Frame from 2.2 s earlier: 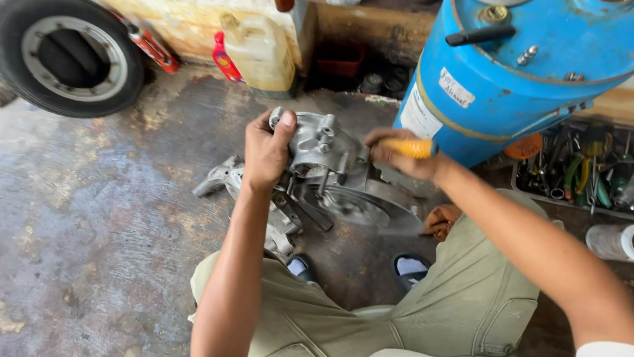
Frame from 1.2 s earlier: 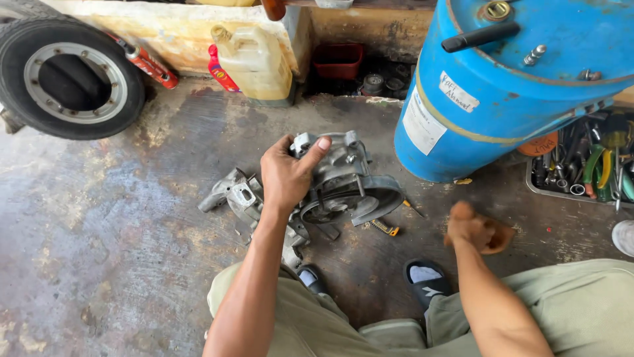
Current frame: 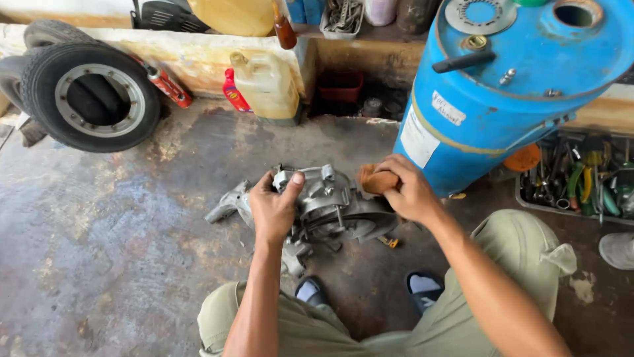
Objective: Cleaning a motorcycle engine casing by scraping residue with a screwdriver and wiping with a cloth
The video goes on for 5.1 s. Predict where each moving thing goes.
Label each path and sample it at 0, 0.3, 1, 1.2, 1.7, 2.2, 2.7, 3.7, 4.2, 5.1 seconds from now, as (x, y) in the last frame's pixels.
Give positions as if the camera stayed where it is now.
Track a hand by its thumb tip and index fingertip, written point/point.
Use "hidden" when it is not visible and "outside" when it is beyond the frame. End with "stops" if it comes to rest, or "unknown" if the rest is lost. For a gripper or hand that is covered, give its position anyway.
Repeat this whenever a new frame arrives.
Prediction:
silver engine casing half: (332, 203) (330, 204) (321, 198) (317, 193) (318, 192) (330, 189) (330, 176) (335, 190) (337, 199) (338, 205)
orange cloth: (377, 179) (370, 163) (343, 218) (323, 232) (333, 244) (366, 209) (337, 207) (381, 211) (385, 191) (412, 195)
left hand: (303, 173)/(291, 189) (314, 172)/(299, 189) (310, 162)/(296, 192) (302, 160)/(294, 189) (300, 162)/(294, 192) (306, 168)/(299, 199) (318, 167)/(312, 199) (314, 181)/(304, 209) (325, 195)/(310, 218) (312, 208)/(298, 226)
right hand: (388, 190)/(376, 174) (379, 188)/(370, 182) (387, 188)/(400, 177) (362, 232)/(364, 219) (374, 216)/(361, 210) (385, 195)/(396, 181) (335, 209)/(339, 195) (416, 198)/(413, 203) (386, 180)/(387, 165) (411, 187)/(401, 178)

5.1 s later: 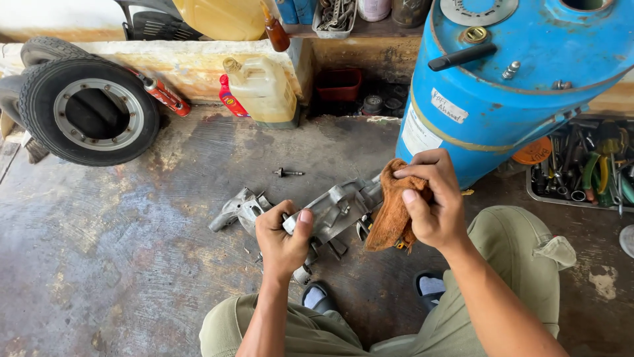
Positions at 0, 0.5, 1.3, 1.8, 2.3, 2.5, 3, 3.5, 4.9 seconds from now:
silver engine casing half: (335, 210) (334, 215) (331, 211) (324, 213) (324, 205) (328, 202) (328, 216) (339, 200) (361, 178)
orange cloth: (392, 206) (373, 210) (396, 216) (402, 209) (418, 225) (413, 216) (404, 225) (406, 191) (395, 180)
left hand: (308, 214)/(296, 233) (310, 213)/(297, 232) (299, 213)/(289, 231) (281, 209)/(277, 226) (269, 197)/(272, 207) (267, 209)/(267, 213) (239, 248)/(249, 247) (265, 212)/(284, 228) (349, 216)/(351, 223)
right hand: (407, 189)/(397, 179) (377, 195)/(363, 172) (398, 193)/(393, 181) (405, 178)/(396, 169) (410, 184)/(403, 184) (407, 182)/(419, 136) (406, 187)/(404, 160) (404, 147)/(391, 131) (375, 134)/(354, 140)

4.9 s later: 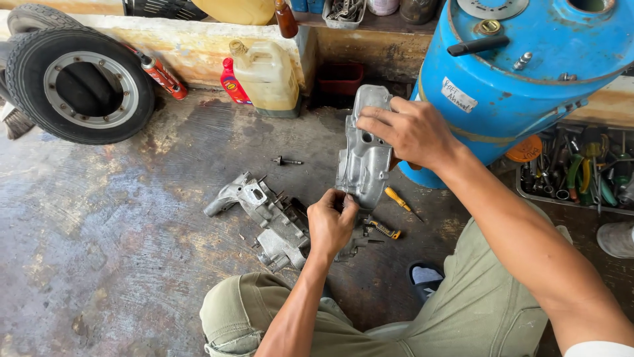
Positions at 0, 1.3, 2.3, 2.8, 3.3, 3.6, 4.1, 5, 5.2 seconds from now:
silver engine casing half: (365, 159) (369, 165) (364, 159) (348, 151) (341, 148) (345, 148) (356, 155) (347, 171) (329, 182)
orange cloth: (398, 162) (408, 168) (387, 166) (392, 176) (398, 188) (394, 170) (386, 170) (410, 137) (416, 136)
left hand: (350, 197)/(350, 204) (333, 201)/(345, 178) (385, 209)/(345, 171) (370, 201)/(337, 154) (369, 206)/(333, 155) (369, 215)/(336, 157) (371, 224)/(347, 163) (362, 236)/(356, 175) (346, 243)/(357, 186)
right hand: (382, 115)/(360, 120) (389, 118)/(364, 123) (368, 122)/(351, 126) (355, 140)/(330, 145) (408, 156)/(411, 154) (405, 142)/(407, 135) (388, 161)/(367, 151) (419, 117)/(416, 106) (416, 120)/(413, 107)

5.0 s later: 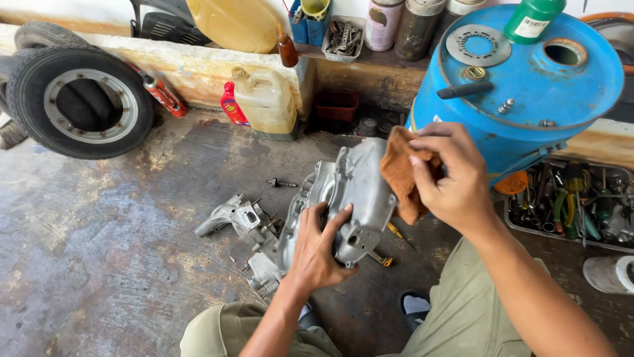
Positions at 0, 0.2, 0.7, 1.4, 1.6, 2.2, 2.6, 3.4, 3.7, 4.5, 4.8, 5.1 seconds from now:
silver engine casing half: (342, 198) (324, 208) (310, 223) (321, 217) (321, 222) (319, 222) (320, 219) (317, 217) (334, 215) (328, 221) (337, 236) (355, 236)
orange cloth: (404, 174) (410, 173) (415, 188) (418, 206) (414, 212) (413, 195) (414, 202) (404, 182) (411, 197) (420, 220) (415, 247) (420, 244)
left hand: (354, 264)/(351, 204) (338, 271)/(351, 214) (323, 284)/(349, 237) (339, 287)/(346, 241) (325, 289)/(349, 242) (322, 285)/(352, 242) (328, 280)/(353, 237) (318, 283)/(350, 241) (330, 278)/(339, 239) (308, 286)/(346, 251) (309, 289)/(341, 246) (314, 270)/(334, 223)
right hand: (413, 155)/(411, 145) (410, 157)/(408, 146) (362, 199)/(351, 199) (361, 188)/(363, 185) (370, 180)/(366, 184) (368, 176)/(370, 169) (367, 175)/(360, 167) (404, 153)/(399, 150) (390, 167)/(385, 164) (371, 206)/(366, 204) (370, 214)/(370, 210) (419, 177)/(379, 204)

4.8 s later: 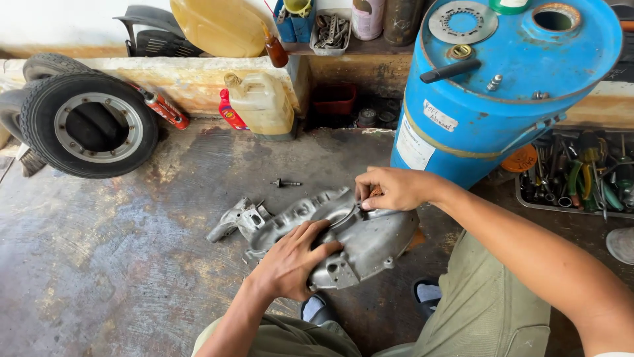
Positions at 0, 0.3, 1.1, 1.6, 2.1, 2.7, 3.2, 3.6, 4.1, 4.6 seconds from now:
silver engine casing half: (337, 233) (354, 231) (309, 200) (316, 191) (313, 194) (316, 190) (320, 195) (307, 191) stops
orange cloth: (416, 236) (420, 233) (362, 246) (364, 242) (390, 201) (377, 209) (400, 222) (350, 218) (390, 197) (360, 190)
left hand: (314, 287)/(341, 242) (317, 269)/(332, 220) (281, 189)/(278, 174) (289, 166)/(309, 183) (288, 165)/(304, 183) (295, 166)/(316, 186) (312, 166)/(321, 192) (295, 168)/(303, 190) (279, 168)/(306, 187) (288, 170)/(310, 189)
right hand: (368, 207)/(367, 203) (410, 166)/(376, 196) (333, 226)/(335, 191) (334, 225)/(341, 185) (392, 172)/(413, 155) (407, 153)/(407, 163) (341, 214)/(331, 205) (352, 207)/(347, 206) (419, 172)/(406, 160) (352, 206)/(350, 198)

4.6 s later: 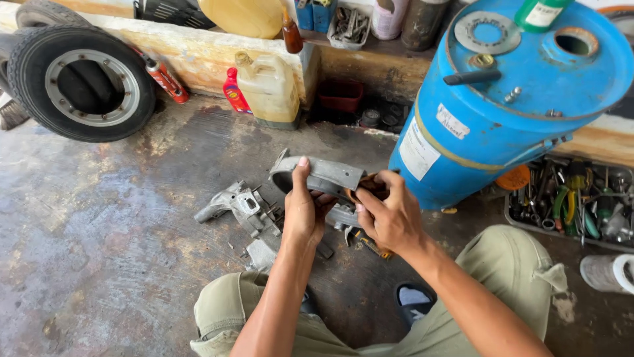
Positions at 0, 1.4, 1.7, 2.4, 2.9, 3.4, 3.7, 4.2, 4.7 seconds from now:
orange cloth: (371, 188) (344, 192) (340, 203) (385, 204) (353, 232) (362, 220) (349, 229) (360, 233) (353, 209)
left hand: (305, 158)/(320, 181) (307, 180)/(315, 169) (297, 174)/(316, 182) (285, 178)/(318, 163) (294, 179)/(329, 180) (289, 180)/(324, 170) (287, 177)/(320, 168) (288, 177)/(311, 167) (282, 183)/(313, 157)
right hand: (361, 203)/(359, 196) (349, 226)/(328, 212) (348, 230)/(331, 222) (389, 198)/(370, 192) (357, 226)/(336, 223) (372, 216)/(345, 213) (348, 234)/(333, 222) (360, 220)/(351, 234) (355, 223)/(339, 216)

